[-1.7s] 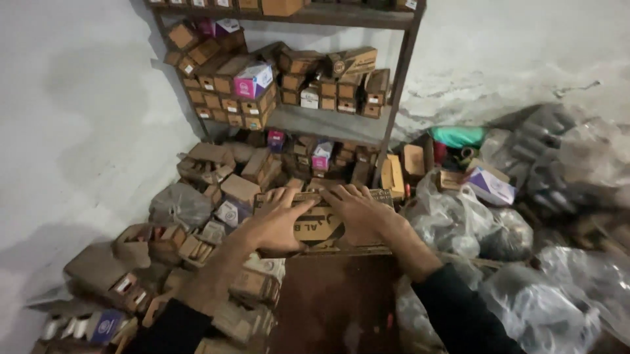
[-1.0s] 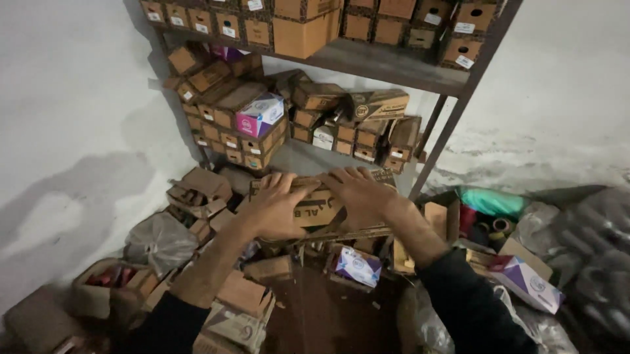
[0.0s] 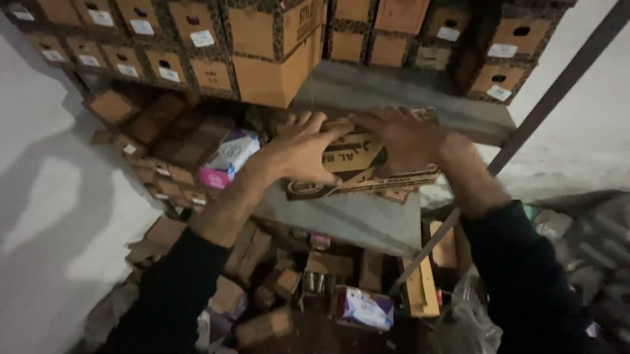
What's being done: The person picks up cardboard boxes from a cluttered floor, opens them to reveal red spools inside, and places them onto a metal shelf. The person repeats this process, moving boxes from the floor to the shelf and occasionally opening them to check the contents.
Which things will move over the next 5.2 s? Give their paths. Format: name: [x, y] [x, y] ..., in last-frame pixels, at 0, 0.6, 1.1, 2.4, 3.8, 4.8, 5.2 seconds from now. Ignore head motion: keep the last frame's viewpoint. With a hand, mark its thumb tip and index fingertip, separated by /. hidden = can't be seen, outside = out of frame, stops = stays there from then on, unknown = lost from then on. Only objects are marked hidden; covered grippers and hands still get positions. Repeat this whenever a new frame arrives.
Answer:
Al Bader printed cardboard box: [359, 157] [336, 91] [329, 73] [320, 67] [320, 78] [320, 78] hidden
left hand: [343, 186]/[344, 134] [343, 104]/[318, 84] [358, 71]/[343, 75] [322, 119]/[319, 86] [310, 140]/[306, 112] [190, 263]/[168, 249] outside
right hand: [369, 176]/[348, 114] [347, 89]/[320, 57] [354, 79]/[334, 54] [314, 99]/[341, 50] [328, 148]/[331, 121] [211, 242]/[192, 210] outside

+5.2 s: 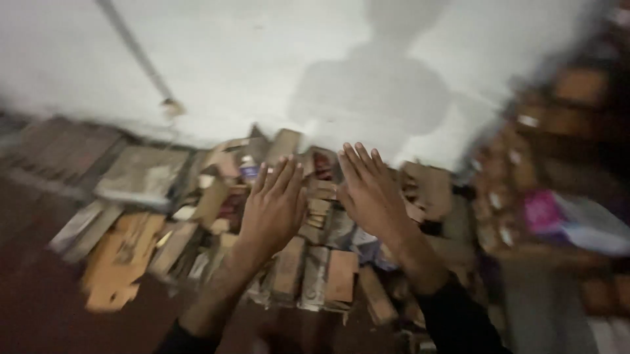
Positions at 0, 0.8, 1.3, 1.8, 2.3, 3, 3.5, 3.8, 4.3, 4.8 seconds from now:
left hand: [305, 190]/[303, 168] outside outside outside outside outside outside outside outside outside
right hand: [337, 188]/[338, 155] [9, 283]/outside outside outside outside outside outside outside outside outside

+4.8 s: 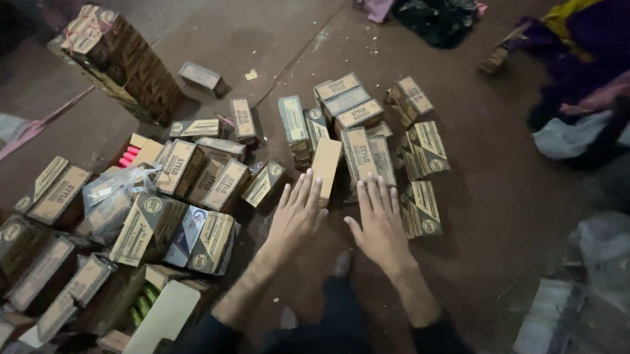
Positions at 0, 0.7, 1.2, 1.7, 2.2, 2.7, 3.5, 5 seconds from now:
plain brown cardboard box: [325, 170] [325, 170] [325, 170] [329, 166] [330, 167] [330, 167] [331, 169] [327, 184]
left hand: [328, 212]/[320, 179] [326, 175]/[322, 153] [306, 194]/[309, 185] [311, 186]/[311, 179] [312, 181]/[313, 182] [311, 182]/[312, 182] [312, 183]/[313, 184] [311, 189]/[318, 166]
right hand: [344, 219]/[358, 182] [343, 173]/[346, 150] [322, 189]/[324, 174] [315, 184]/[318, 171] [312, 181]/[325, 172] [313, 179]/[327, 169] [312, 182]/[321, 173] [331, 195]/[319, 176]

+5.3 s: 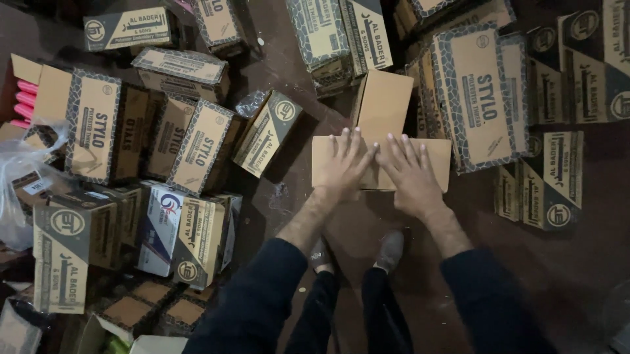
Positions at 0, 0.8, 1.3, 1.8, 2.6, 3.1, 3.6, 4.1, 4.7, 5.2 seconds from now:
red thread spool: hidden hidden [357, 170] [357, 170] [357, 170] [357, 170] [357, 170] [352, 165] [337, 161] [324, 162]
red thread spool: hidden hidden [388, 153] [388, 153] [388, 153] [388, 153] [388, 153] [388, 153] [382, 152] [366, 163]
left hand: [358, 200]/[376, 146] [373, 181]/[373, 136] [370, 122]/[351, 123] [344, 100]/[326, 98] [346, 174]/[347, 172] [312, 168]/[307, 156] [308, 167]/[309, 157] [342, 161]/[346, 155] [340, 171]/[321, 146] [326, 173]/[309, 150]
right hand: [401, 190]/[375, 153] [397, 184]/[386, 157] [428, 137]/[431, 109] [443, 146]/[474, 101] [430, 146]/[449, 96] [405, 168]/[429, 128] [471, 172]/[488, 147] [421, 173]/[426, 150] [390, 170]/[392, 146] [359, 180]/[376, 163]

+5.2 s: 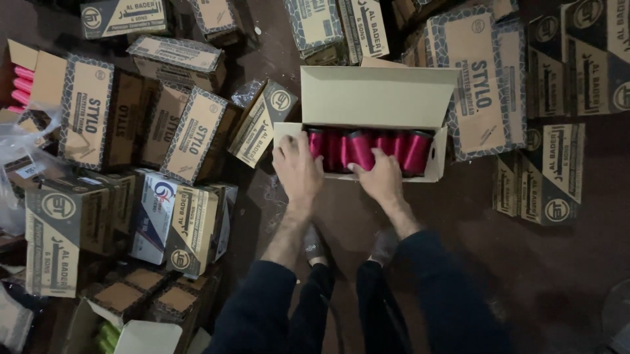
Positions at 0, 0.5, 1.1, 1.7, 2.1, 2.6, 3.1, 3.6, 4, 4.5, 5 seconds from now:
red thread spool: [361, 150] [330, 149] [332, 150] [332, 150] [332, 150] [332, 150] [332, 150] hidden hidden hidden hidden
red thread spool: [417, 153] [417, 153] [380, 149] [349, 150] [351, 152] [351, 152] [351, 152] hidden hidden hidden hidden
left hand: [319, 160]/[302, 135] [328, 166]/[307, 142] [331, 163]/[309, 140] [325, 164]/[304, 133] [312, 152]/[274, 130] [325, 166]/[325, 153] [307, 151]/[287, 94] [336, 191]/[326, 150] [327, 183]/[326, 158] [327, 185]/[334, 164] [343, 181]/[354, 138]
right hand: [353, 167]/[370, 150] [341, 169]/[340, 151] [365, 161]/[389, 147] [354, 171]/[352, 154] [397, 164]/[415, 144] [404, 177]/[414, 166] [430, 146]/[456, 117] [451, 159]/[456, 139] [423, 181]/[435, 158] [423, 182]/[429, 175] [380, 188]/[393, 138]

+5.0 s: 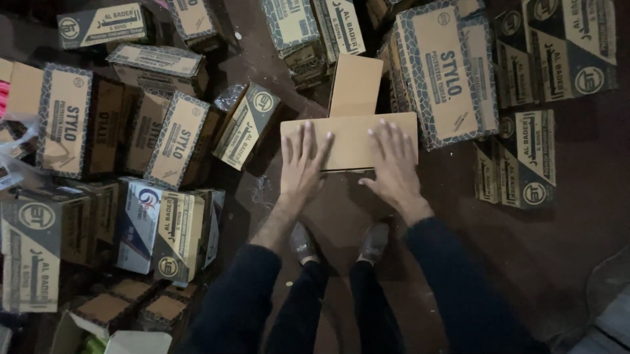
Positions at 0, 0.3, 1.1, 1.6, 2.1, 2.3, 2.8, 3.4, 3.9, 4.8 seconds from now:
plain brown cardboard box: [349, 142] [350, 143] [295, 187] outside outside outside outside hidden outside hidden
left hand: [326, 178]/[333, 135] [328, 180]/[342, 123] [283, 239]/[277, 180] outside unknown
right hand: [361, 181]/[369, 132] [367, 169]/[358, 119] [330, 219]/[283, 162] outside unknown

